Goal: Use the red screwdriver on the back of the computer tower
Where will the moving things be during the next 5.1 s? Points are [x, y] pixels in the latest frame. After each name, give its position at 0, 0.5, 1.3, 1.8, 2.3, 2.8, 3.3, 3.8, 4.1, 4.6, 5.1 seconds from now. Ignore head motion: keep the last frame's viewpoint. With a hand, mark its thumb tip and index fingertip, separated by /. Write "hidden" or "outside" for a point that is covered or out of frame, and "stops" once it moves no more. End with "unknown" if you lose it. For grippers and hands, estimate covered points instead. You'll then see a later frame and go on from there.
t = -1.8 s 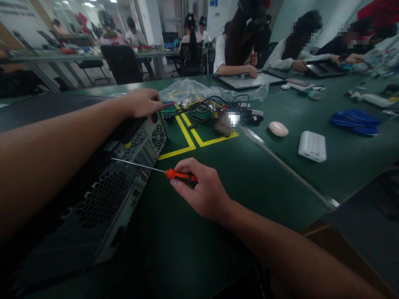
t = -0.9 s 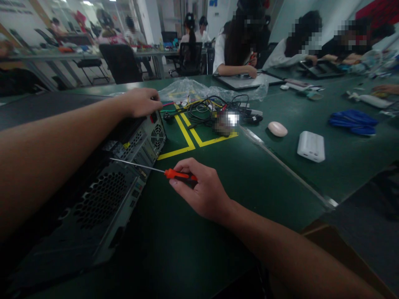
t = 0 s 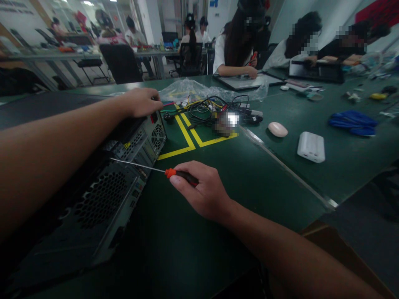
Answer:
red and black screwdriver: [168, 173] [168, 173] [168, 174] [169, 173] [169, 172] [168, 173] [172, 168] [175, 162] [176, 164] [170, 168] [170, 170]
left hand: [163, 104]/[158, 105] [163, 105]/[157, 105] [161, 104]/[157, 105] [160, 104]/[156, 105] [161, 105]/[157, 106] [161, 105]/[158, 105] [163, 109]/[164, 106] [164, 107]/[166, 102] [163, 106]/[164, 104] [160, 105]/[160, 106] [159, 105]/[160, 106]
right hand: [169, 178]/[171, 176] [170, 183]/[174, 177] [170, 183]/[174, 177] [169, 183]/[174, 177] [170, 180]/[171, 176] [169, 183]/[173, 176] [175, 175]/[176, 169] [180, 168]/[178, 162] [181, 170]/[178, 164] [175, 175]/[173, 170] [175, 176]/[173, 173]

